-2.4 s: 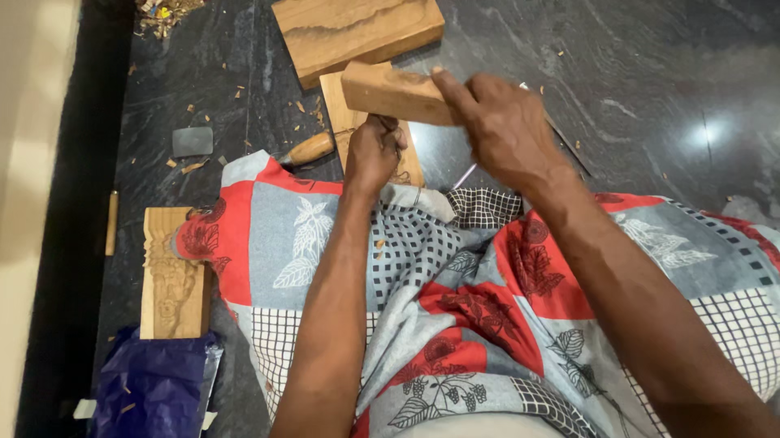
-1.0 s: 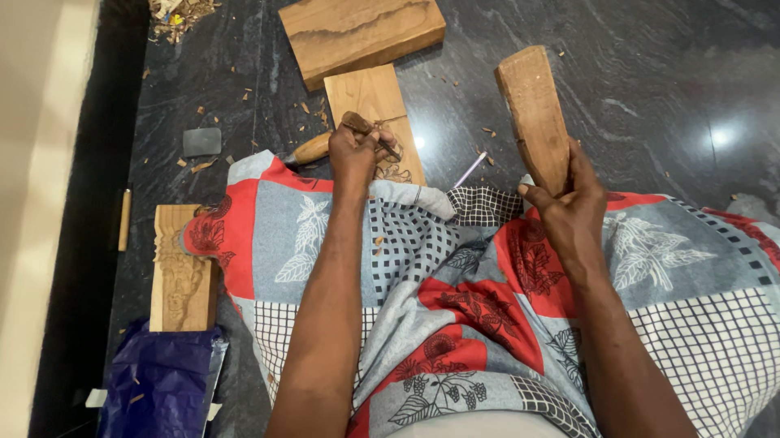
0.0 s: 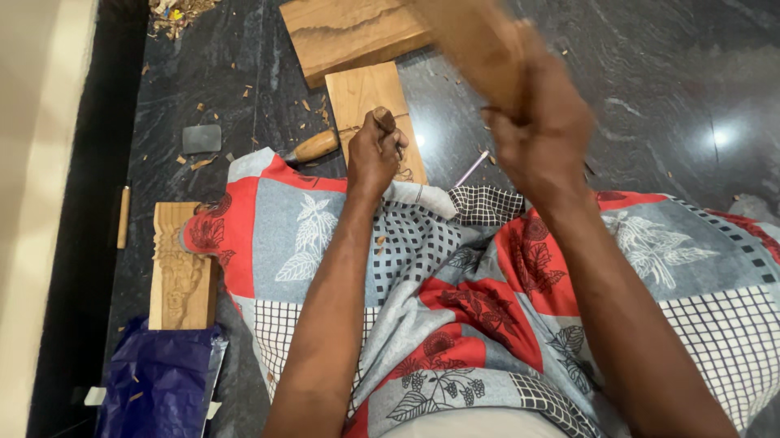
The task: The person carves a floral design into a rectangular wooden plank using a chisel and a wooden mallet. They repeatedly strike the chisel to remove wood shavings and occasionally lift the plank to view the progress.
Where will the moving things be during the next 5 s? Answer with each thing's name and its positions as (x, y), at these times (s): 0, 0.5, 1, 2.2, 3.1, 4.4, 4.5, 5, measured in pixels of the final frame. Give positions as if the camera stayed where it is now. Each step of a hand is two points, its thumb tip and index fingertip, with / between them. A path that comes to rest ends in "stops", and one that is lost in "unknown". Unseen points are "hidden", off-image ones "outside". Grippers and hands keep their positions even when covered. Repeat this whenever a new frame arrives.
wooden block mallet: (475, 49) (505, 149) (520, 163) (493, 167) (493, 167) (493, 167) (493, 167) (487, 171)
small thin chisel: (388, 128) (360, 127) (441, 179) hidden (433, 229) (343, 96) (362, 95) (336, 82)
wooden plank with floral design: (375, 131) (375, 131) (375, 131) (380, 133) (387, 137) (380, 156) stops
left hand: (394, 135)/(394, 133) (369, 130)/(357, 117) (435, 179)/(448, 174) (387, 198)/(386, 195) (416, 236)/(428, 228) (346, 72)/(349, 78) (372, 73)/(372, 74) (346, 70)/(351, 69)
right hand: (495, 104)/(529, 38) (509, 210)/(535, 160) (511, 208)/(520, 190) (400, 181)/(423, 150) (402, 189)/(412, 142) (485, 188)/(515, 153) (496, 208)/(528, 175) (486, 219)/(514, 172)

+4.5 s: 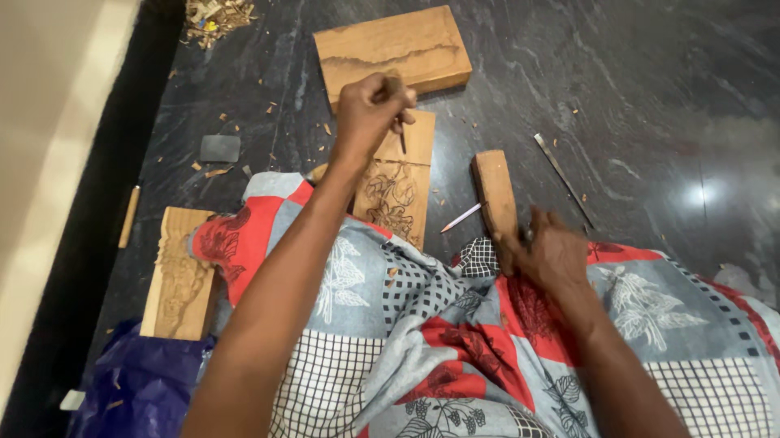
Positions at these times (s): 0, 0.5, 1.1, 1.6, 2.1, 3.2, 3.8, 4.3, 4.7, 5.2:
wooden block mallet: (496, 200) (496, 198) (520, 197) (519, 196) (519, 196) (520, 214) (521, 206) (521, 207) (517, 205) (516, 200)
small thin chisel: (397, 112) (369, 93) (467, 154) (476, 147) stops
large chisel with thick wooden handle: (317, 174) (317, 174) (317, 174) (338, 165) (339, 133) (498, 137) (476, 128) (472, 113) (475, 129) (470, 128)
left hand: (407, 91)/(407, 93) (378, 83)/(383, 83) (487, 120)/(472, 116) (324, 177)/(326, 158) (344, 141)/(336, 126) (561, 144)/(562, 101) (549, 135)/(527, 111) (535, 117)/(518, 68) (541, 128)/(539, 86) (547, 127)/(526, 108)
right hand: (502, 235)/(536, 208) (490, 244)/(522, 203) (495, 237)/(544, 199) (495, 234)/(543, 196) (496, 236)/(540, 199) (504, 224)/(508, 217) stops

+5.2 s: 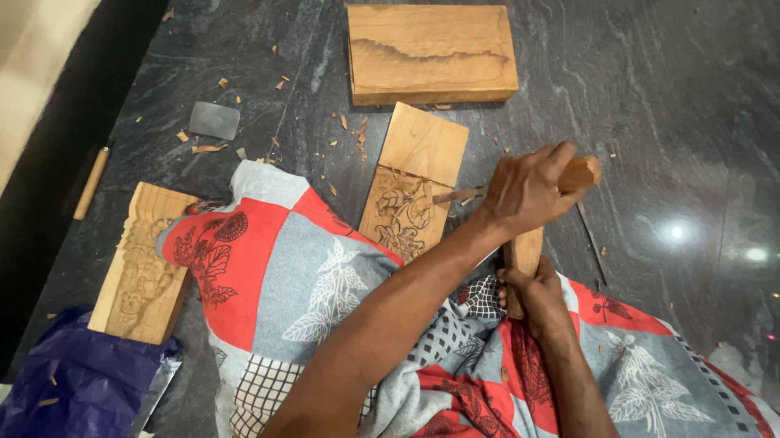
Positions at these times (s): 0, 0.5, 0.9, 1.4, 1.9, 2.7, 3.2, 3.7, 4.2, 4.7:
wooden block mallet: (524, 247) (736, 255) (738, 232) (715, 195) (700, 193) (660, 201) (705, 221) (691, 203) (642, 202) (599, 214)
large chisel with thick wooden handle: (520, 184) (516, 188) (519, 184) (512, 181) (511, 182) (521, 189) (512, 182) (509, 184) (505, 191) (501, 193)
left hand: (584, 186)/(568, 161) (570, 189)/(559, 172) (569, 182)/(564, 163) (554, 175)/(556, 161) (553, 181)/(556, 168) (582, 197)/(584, 178) (556, 183)/(558, 163) (549, 188)/(556, 170) (544, 199)/(552, 182) (542, 201)/(550, 186)
right hand: (504, 272)/(514, 258) (661, 245)/(668, 266) (658, 219)/(683, 227) (624, 225)/(654, 228) (606, 233)/(629, 230) (588, 241)/(607, 241) (625, 228)/(649, 237) (593, 236)/(609, 245) (572, 255)/(599, 239) (569, 262)/(589, 250)

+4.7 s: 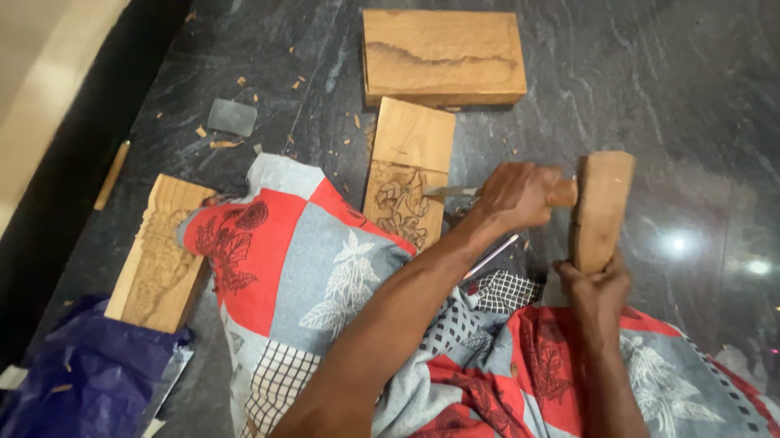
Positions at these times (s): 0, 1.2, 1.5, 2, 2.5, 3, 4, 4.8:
wooden block mallet: (601, 213) (653, 214) (672, 215) (614, 213) (635, 219) (681, 216) (636, 219) (625, 232)
left hand: (546, 200)/(553, 186) (542, 198)/(547, 176) (536, 203)/(545, 184) (531, 207)/(538, 191) (539, 222)/(547, 217) (536, 203)/(546, 180) (527, 209)/(533, 192) (547, 223)/(552, 212)
right hand: (571, 259)/(591, 248) (585, 255)/(605, 254) (617, 246)/(623, 250) (558, 263)/(583, 246) (569, 259)/(587, 258) (596, 254)/(626, 254) (558, 264)/(580, 247) (563, 269)/(588, 263)

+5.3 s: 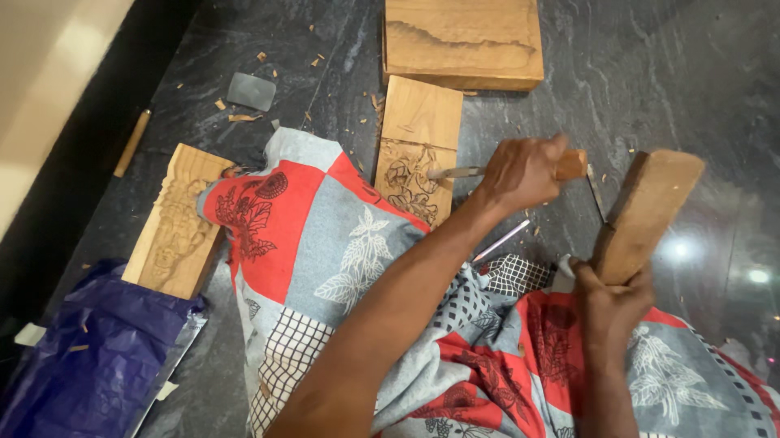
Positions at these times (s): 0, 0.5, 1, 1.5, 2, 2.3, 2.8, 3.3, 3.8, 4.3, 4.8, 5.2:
wooden block mallet: (646, 219) (679, 100) (659, 88) (703, 185) (724, 124) (628, 71) (654, 81) (672, 82) (613, 123) (611, 175) (620, 201) (562, 216)
large chisel with thick wooden handle: (512, 169) (513, 139) (508, 140) (519, 153) (509, 134) (511, 133) (510, 133) (515, 138) (511, 148) (506, 165) (495, 176) (481, 60)
left hand: (552, 171)/(555, 154) (556, 124)/(549, 104) (552, 127)/(547, 109) (572, 151)/(573, 130) (552, 120)/(544, 94) (550, 112)/(546, 94) (547, 113)/(543, 90) (552, 124)/(548, 107) (551, 137)/(552, 124) (548, 173)/(552, 159) (532, 192)/(540, 180) (518, 31)/(515, 13)
right hand: (579, 256)/(614, 245) (624, 173)/(658, 152) (611, 161)/(642, 137) (623, 229)/(659, 220) (650, 181)/(685, 166) (614, 138)/(646, 109) (622, 155)/(651, 132) (605, 161)/(631, 140) (590, 183)/(619, 157) (578, 220)/(602, 207) (573, 246)/(590, 237) (542, 264)/(550, 257)

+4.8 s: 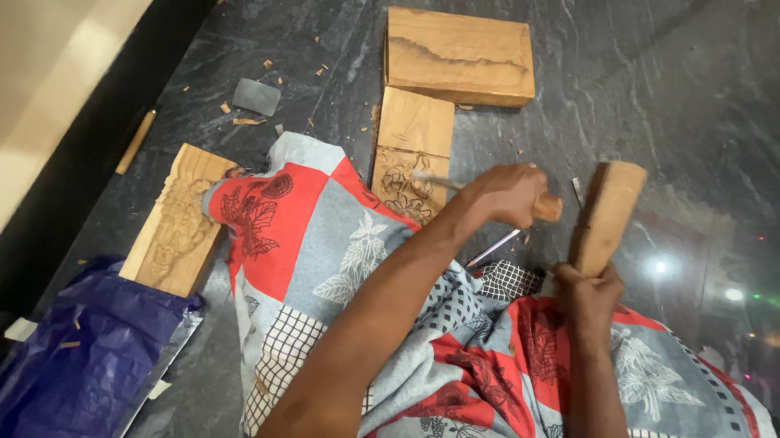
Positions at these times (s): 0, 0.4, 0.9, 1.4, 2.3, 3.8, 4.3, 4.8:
wooden block mallet: (606, 221) (552, 234) (523, 238) (525, 236) (528, 236) hidden hidden (333, 71)
large chisel with thick wooden handle: (490, 193) (483, 86) (364, 118) (366, 132) (360, 129) (379, 134) (386, 141) (385, 143)
left hand: (525, 210)/(533, 199) (519, 62)/(516, 45) (366, 59)/(357, 63) (347, 75)/(341, 84) (343, 68)/(346, 84) (376, 84)/(376, 93) (377, 92)/(377, 104) (376, 95)/(372, 98)
right hand: (562, 262)/(578, 254) (532, 279)/(539, 272) (506, 284)/(540, 276) stops

